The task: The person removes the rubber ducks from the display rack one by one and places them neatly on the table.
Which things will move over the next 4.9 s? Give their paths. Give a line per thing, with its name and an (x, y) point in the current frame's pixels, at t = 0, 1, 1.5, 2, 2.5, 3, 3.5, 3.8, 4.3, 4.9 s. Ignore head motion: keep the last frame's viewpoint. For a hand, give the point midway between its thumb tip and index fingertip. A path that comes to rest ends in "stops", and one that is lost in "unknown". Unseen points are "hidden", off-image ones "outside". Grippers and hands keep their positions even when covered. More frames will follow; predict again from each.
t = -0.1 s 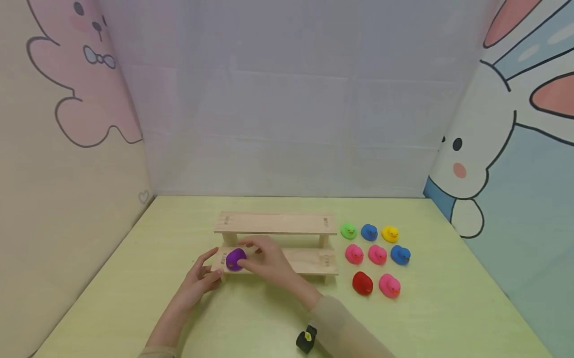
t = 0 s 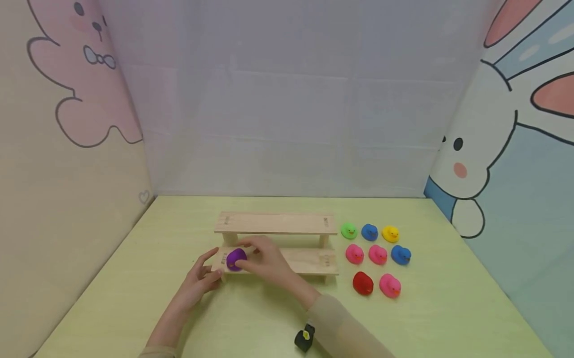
purple rubber duck: (236, 260) (238, 260) (240, 259) (240, 257) (241, 257) (241, 257) (242, 256) (242, 257) (245, 258) (268, 260)
right hand: (235, 255) (230, 262) (233, 259) (234, 256) (234, 256) (235, 256) (235, 256) (235, 255) (240, 257) (262, 261)

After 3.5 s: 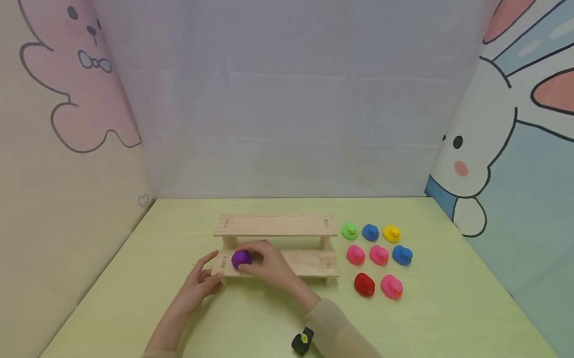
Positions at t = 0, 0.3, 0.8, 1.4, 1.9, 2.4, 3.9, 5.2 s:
purple rubber duck: (242, 260) (242, 260) (245, 261) (269, 263) (289, 261) (305, 264) (393, 270) (418, 288)
right hand: (235, 260) (235, 259) (240, 260) (262, 264) (284, 262) (302, 265) (391, 273) (416, 287)

